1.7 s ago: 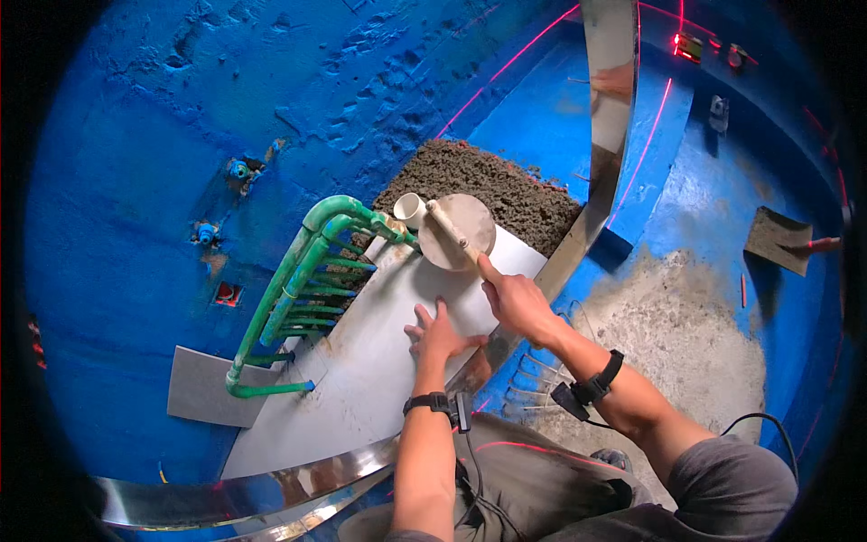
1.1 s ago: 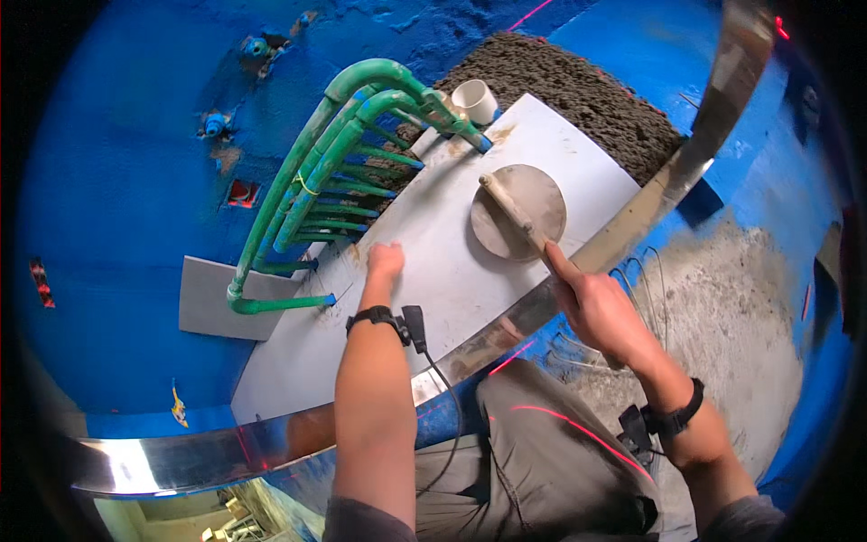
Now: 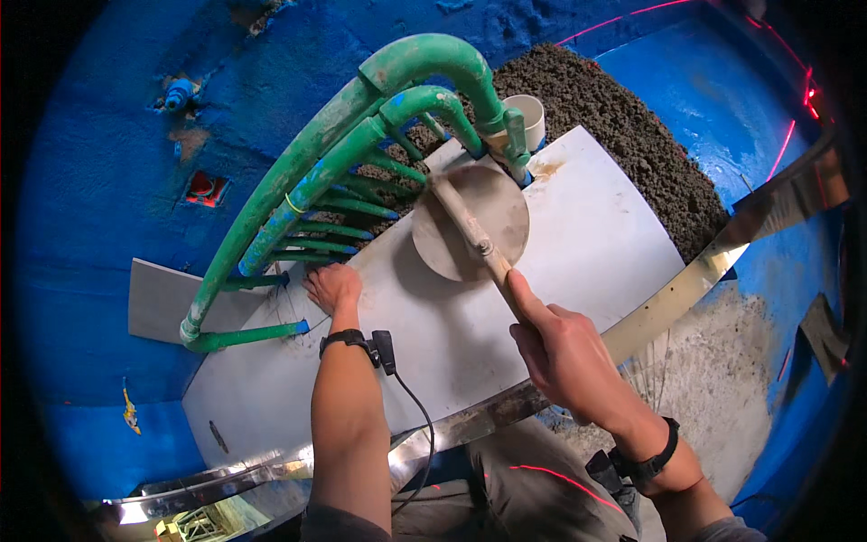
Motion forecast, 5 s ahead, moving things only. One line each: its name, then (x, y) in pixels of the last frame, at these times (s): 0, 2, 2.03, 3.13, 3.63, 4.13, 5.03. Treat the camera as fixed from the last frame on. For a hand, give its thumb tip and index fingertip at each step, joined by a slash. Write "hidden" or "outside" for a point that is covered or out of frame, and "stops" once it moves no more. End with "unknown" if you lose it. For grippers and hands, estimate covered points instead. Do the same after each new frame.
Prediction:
round tile tamper with wooden handle: (475, 234) (601, 208) (603, 208) (603, 215) (598, 211) (598, 216) (600, 228)
left hand: (334, 265)/(320, 265) (479, 263)/(430, 230) (480, 262)/(431, 229) (467, 260)/(430, 231) (466, 257)/(431, 228) stops
right hand: (521, 334)/(517, 272) (624, 316)/(629, 259) (625, 312)/(631, 258) (620, 319)/(626, 259) (615, 299)/(619, 247) (608, 314)/(618, 258) (607, 313)/(615, 263)

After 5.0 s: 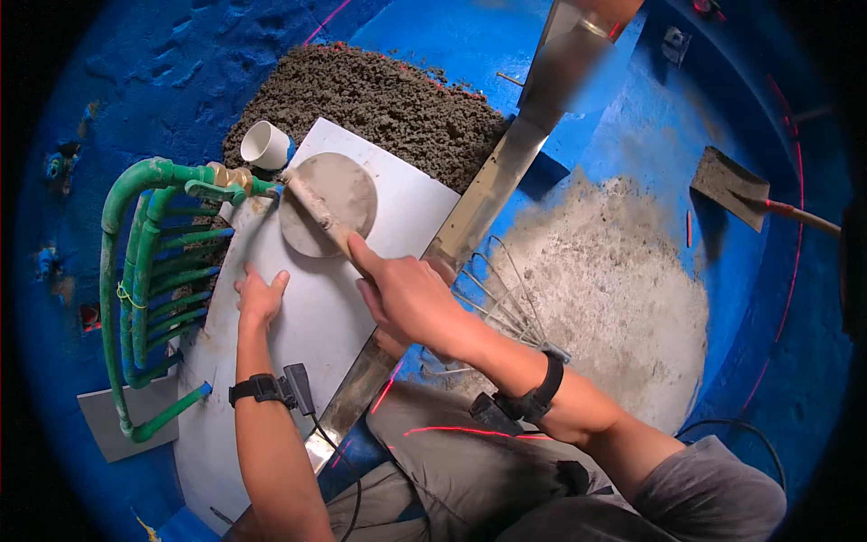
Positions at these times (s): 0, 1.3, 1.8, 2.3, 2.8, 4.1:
round tile tamper with wooden handle: (327, 217) (298, 235) (304, 225) (300, 231) (259, 295) (228, 312)
left hand: (283, 277)/(248, 264) (319, 286)/(270, 289) (362, 379)/(335, 361) (364, 374)/(340, 357) (249, 330)/(228, 341) (239, 340)/(226, 359)
right hand: (370, 285)/(360, 237) (388, 251)/(368, 214) (400, 241)/(380, 197) (404, 247)/(379, 200) (361, 301)/(333, 254) (310, 315)/(293, 279)

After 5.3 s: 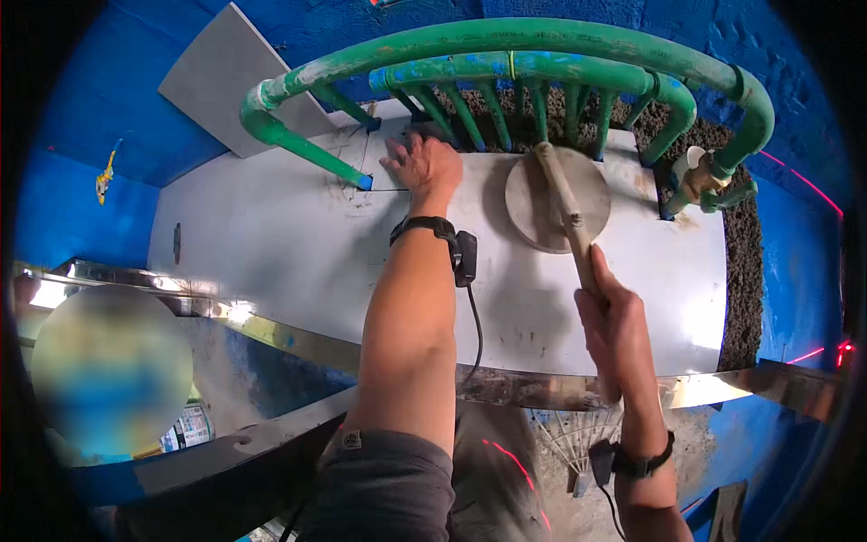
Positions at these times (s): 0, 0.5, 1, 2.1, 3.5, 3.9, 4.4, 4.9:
round tile tamper with wooden handle: (565, 206) (561, 215) (565, 222) (583, 239) (677, 280) (673, 286) (693, 322) (726, 332)
left hand: (440, 147)/(421, 135) (445, 278)/(393, 282) (457, 289)/(396, 303) (582, 396)/(582, 360) (559, 303)/(549, 284) (559, 308)/(551, 281) (561, 303)/(546, 280) (556, 304)/(539, 278)
right hand: (589, 300)/(598, 258) (583, 281)/(591, 241) (577, 277)/(585, 239) (648, 356)/(665, 333) (642, 355)/(649, 320) (637, 361)/(644, 326) (649, 378)/(662, 340) (668, 398)/(682, 362)

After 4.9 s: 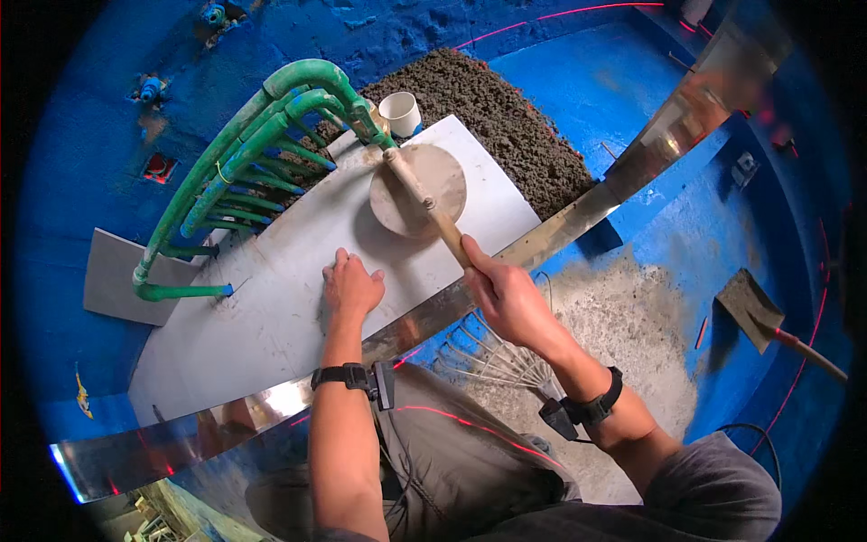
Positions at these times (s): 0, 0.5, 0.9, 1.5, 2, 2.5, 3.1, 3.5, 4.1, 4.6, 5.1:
round tile tamper with wooden handle: (421, 196) (448, 180) (446, 174) (454, 189) (445, 202) (426, 203) (427, 212) (406, 214) (360, 235) (410, 219) (437, 212)
left hand: (378, 275)/(358, 267) (381, 274)/(359, 266) (380, 275)/(358, 268) (381, 272)/(359, 263) (373, 276)/(352, 263) (417, 335)/(394, 313) (420, 337)/(401, 312) (358, 352)/(330, 336) (362, 349)/(343, 336) (449, 317)/(438, 292) (455, 313)/(443, 288)
right hand: (470, 275)/(467, 240) (485, 241)/(482, 214) (479, 241)/(477, 216) (483, 256)/(482, 225) (475, 269)/(473, 237) (479, 277)/(475, 246) (470, 274)/(467, 243) (477, 261)/(475, 231) (435, 273)/(434, 244) (488, 265)/(486, 238) (496, 273)/(496, 247)

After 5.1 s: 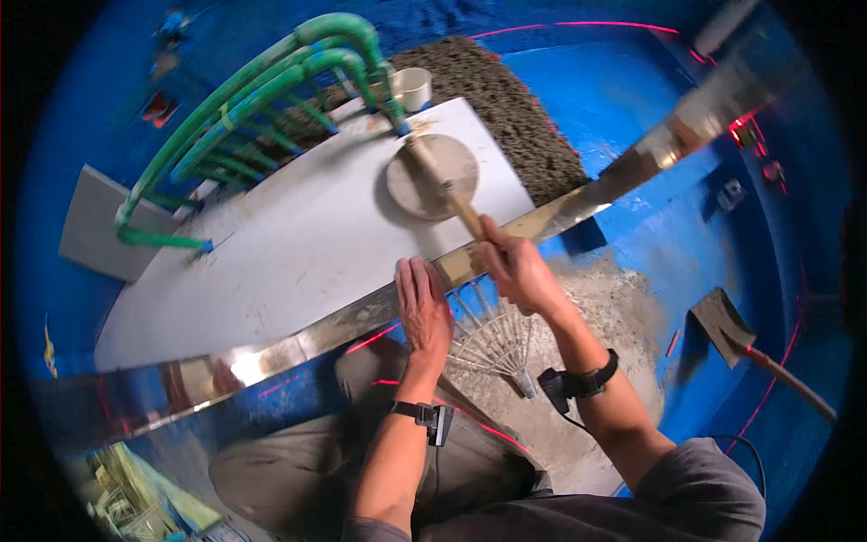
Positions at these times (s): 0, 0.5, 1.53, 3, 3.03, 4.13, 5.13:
round tile tamper with wooden handle: (438, 180) (436, 179) (446, 170) (443, 158) (442, 156) (364, 205) (373, 191)
left hand: (436, 290)/(427, 263) (527, 243)/(516, 222) (474, 271)/(469, 239) (480, 274)/(472, 239) (478, 273)/(471, 239) (343, 313)/(323, 298) (329, 331)/(308, 321)
right hand: (485, 250)/(486, 227) (478, 243)/(478, 213) (474, 241)/(471, 208) (470, 227)/(467, 198) (473, 230)/(469, 201) (426, 241)/(419, 212) (434, 238)/(427, 212)

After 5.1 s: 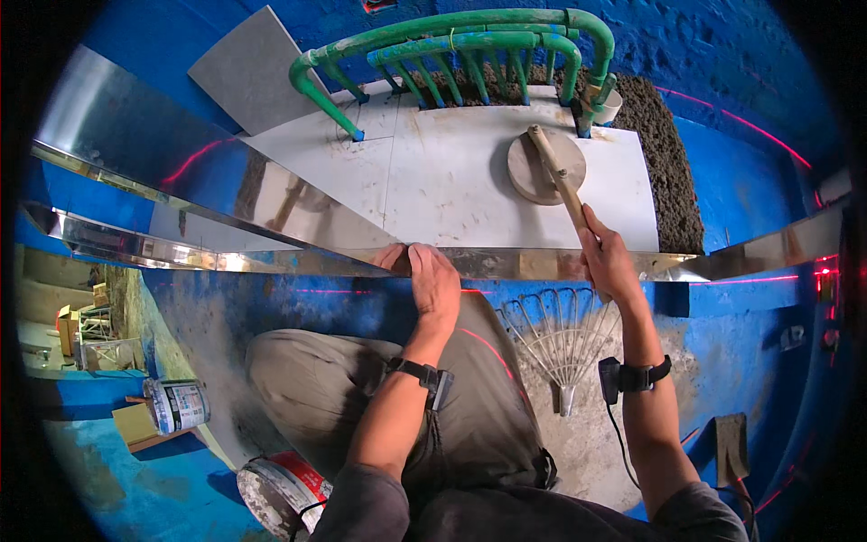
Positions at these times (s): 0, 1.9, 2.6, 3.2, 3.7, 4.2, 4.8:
round tile tamper with wooden handle: (553, 169) (544, 169) (625, 179) (627, 173) (609, 162) (609, 174) (580, 174)
left hand: (442, 265)/(427, 247) (341, 312)/(347, 298) (619, 266)/(616, 252) (633, 268)/(638, 256) (626, 257)/(640, 246) (642, 290)/(648, 261) (478, 207)/(462, 195)
right hand: (584, 232)/(584, 209) (579, 251)/(582, 221) (620, 240)/(626, 218) (624, 238)/(632, 214) (619, 231)/(622, 209) (626, 245)/(632, 221) (610, 250)/(610, 226)

